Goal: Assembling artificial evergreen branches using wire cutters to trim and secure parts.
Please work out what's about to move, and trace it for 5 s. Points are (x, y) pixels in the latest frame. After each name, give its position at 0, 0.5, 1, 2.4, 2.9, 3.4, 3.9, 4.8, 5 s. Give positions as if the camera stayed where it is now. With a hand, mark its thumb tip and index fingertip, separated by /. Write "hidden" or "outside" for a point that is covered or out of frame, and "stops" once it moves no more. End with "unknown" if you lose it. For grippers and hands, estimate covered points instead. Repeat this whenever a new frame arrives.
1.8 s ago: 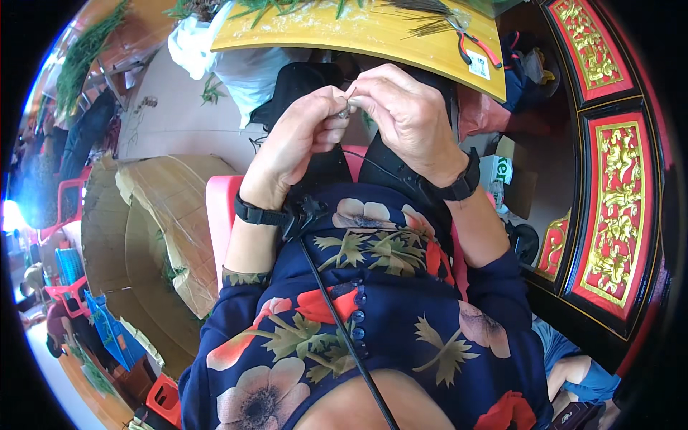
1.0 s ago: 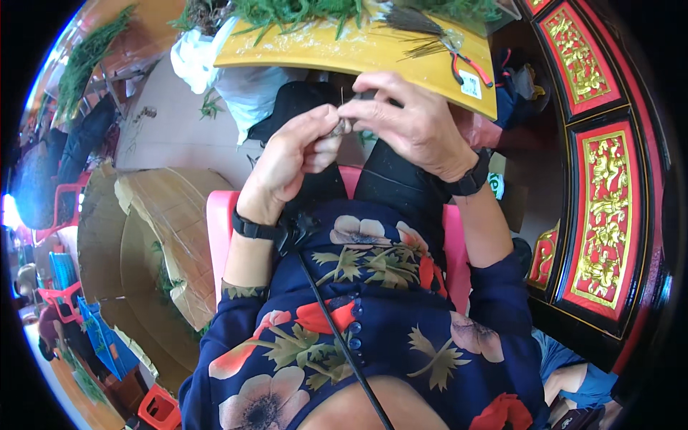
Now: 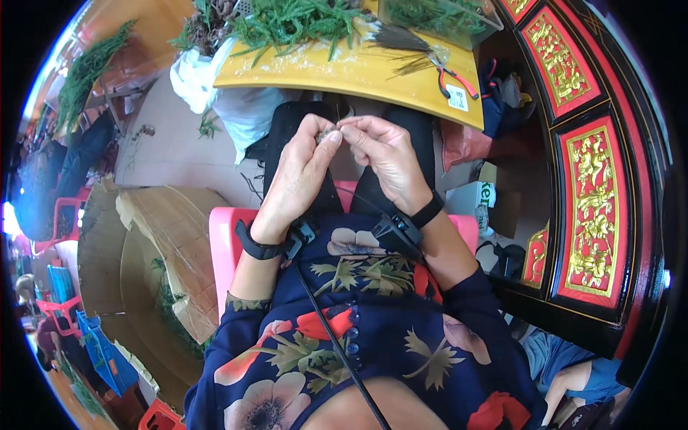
small pine cone on a wire: (325, 137) (334, 138) (341, 139) (341, 137) (355, 133) (369, 139) (367, 138) (362, 144) (360, 144)
green evergreen sprig: hidden hidden hidden (292, 54) (317, 78) (338, 107) (335, 116) (331, 133) (337, 135)
left hand: (335, 134)/(331, 139) (346, 134)/(337, 132) (360, 29)/(351, 27) (282, 56)/(278, 49) (314, 84)/(315, 87) (335, 116)/(333, 109) (318, 136)/(310, 116) (308, 134)/(300, 116) (315, 137)/(313, 116)
right hand: (347, 131)/(339, 129) (357, 130)/(351, 130) (361, 132)/(355, 133) (359, 128)/(352, 128) (374, 122)/(364, 118) (386, 122)/(371, 120) (380, 128)/(363, 127) (375, 132)/(360, 131) (372, 131)/(358, 130)

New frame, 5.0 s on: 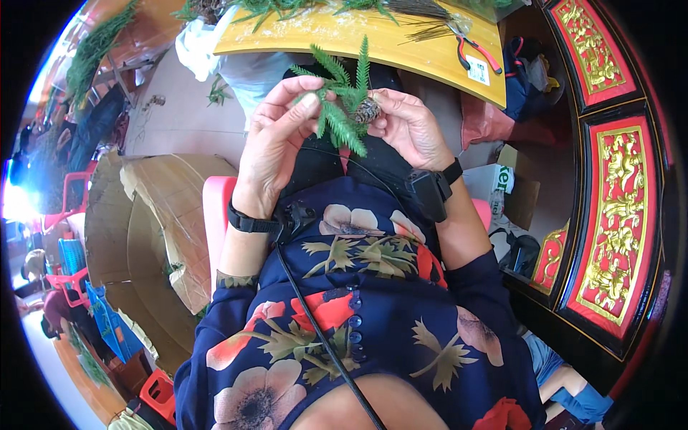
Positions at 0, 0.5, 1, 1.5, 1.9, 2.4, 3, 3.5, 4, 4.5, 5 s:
small pine cone on a wire: (367, 111) (364, 109) (364, 106) (376, 96) (313, 108) (312, 92) (385, 58) (407, 48) (340, 120) (340, 125) (332, 115)
green evergreen sprig: (339, 99) (340, 89) (339, 88) (325, 82) (308, 81) (321, 105) (344, 97) (345, 98) (329, 90) (332, 88) (328, 97)
left hand: (312, 102)/(312, 79) (310, 102)/(306, 70) (309, 103)/(298, 69) (303, 99)/(299, 81) (288, 90)/(292, 84) (301, 98)/(303, 92) (305, 100)/(312, 86) (299, 95)/(311, 85) (304, 95)/(303, 87) (310, 97)/(304, 87) (310, 97)/(322, 90)
right hand: (381, 97)/(365, 96) (380, 97)/(366, 95) (381, 96)/(367, 94) (403, 81)/(387, 77) (333, 89)/(327, 89) (334, 73)/(331, 73) (413, 49)/(398, 52) (454, 45)/(430, 43) (348, 101)/(351, 100) (350, 109)/(354, 106) (343, 105)/(349, 103)

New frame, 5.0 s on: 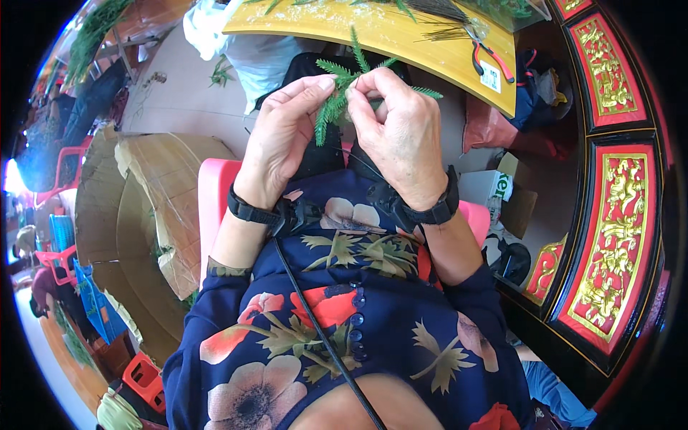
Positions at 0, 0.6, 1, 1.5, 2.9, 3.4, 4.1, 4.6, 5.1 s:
small pine cone on a wire: (344, 105) (335, 92) (336, 94) (338, 96) (322, 173) (348, 138) (330, 155) (339, 149) (341, 146)
green evergreen sprig: (342, 86) (337, 72) (348, 65) (337, 64) (354, 177) (346, 127) (341, 180) (346, 169) (345, 153)
left hand: (323, 84)/(336, 78) (300, 77)/(314, 70) (328, 85)/(334, 80) (326, 90)/(325, 87) (337, 151)/(348, 145) (353, 117)/(352, 115) (350, 129)/(356, 138) (357, 127)/(358, 132) (346, 117)/(345, 115)
right hand: (356, 96)/(363, 95) (340, 106)/(346, 90) (352, 99)/(352, 87) (344, 103)/(351, 85) (350, 136)/(345, 131) (368, 105)/(362, 95) (369, 125)/(358, 112) (369, 118)/(372, 110) (373, 110)/(372, 101)

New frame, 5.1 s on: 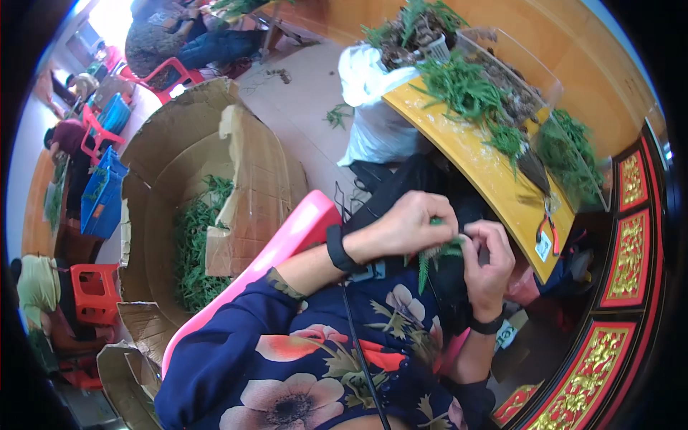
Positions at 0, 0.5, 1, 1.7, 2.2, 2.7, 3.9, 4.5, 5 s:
small pine cone on a wire: (432, 252) (426, 253) (429, 240) (430, 243) (427, 248) (422, 249) (432, 224) (429, 219) (425, 216)
green evergreen sprig: (432, 258) (435, 252) (442, 241) (446, 254) (445, 274) (438, 276) (443, 238) (441, 220) (442, 226)
red-handled needle-nose pliers: (547, 224) (547, 224) (548, 217) (547, 217) (484, 236) (480, 232) (480, 218) (474, 221) (467, 234)
left hand: (448, 234)/(446, 231) (446, 237)/(444, 237) (449, 222)/(445, 223) (453, 228)/(451, 225) (454, 231)/(454, 230) (447, 231)/(452, 234) (450, 204)/(456, 206) (442, 197)/(447, 193) (442, 192)/(443, 191)
right hand: (467, 239)/(471, 233) (459, 242)/(462, 237) (535, 219)/(557, 224) (533, 225)/(543, 217) (486, 232)/(485, 217) (485, 226)/(483, 211) (479, 229)/(481, 213) (466, 232)/(472, 228) (463, 249)/(471, 236)

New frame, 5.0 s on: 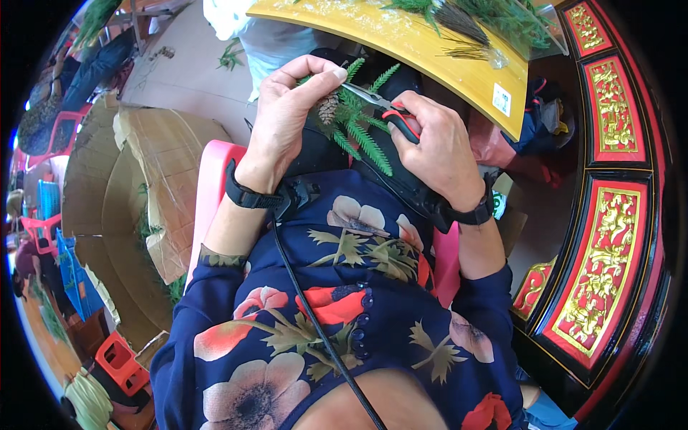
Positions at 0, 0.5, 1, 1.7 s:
red-handled needle-nose pliers: (389, 109) (385, 101) (382, 98) (384, 90)
right hand: (397, 129)/(401, 111) (388, 118)/(396, 108) (384, 116)/(391, 107) (387, 109)/(394, 100)

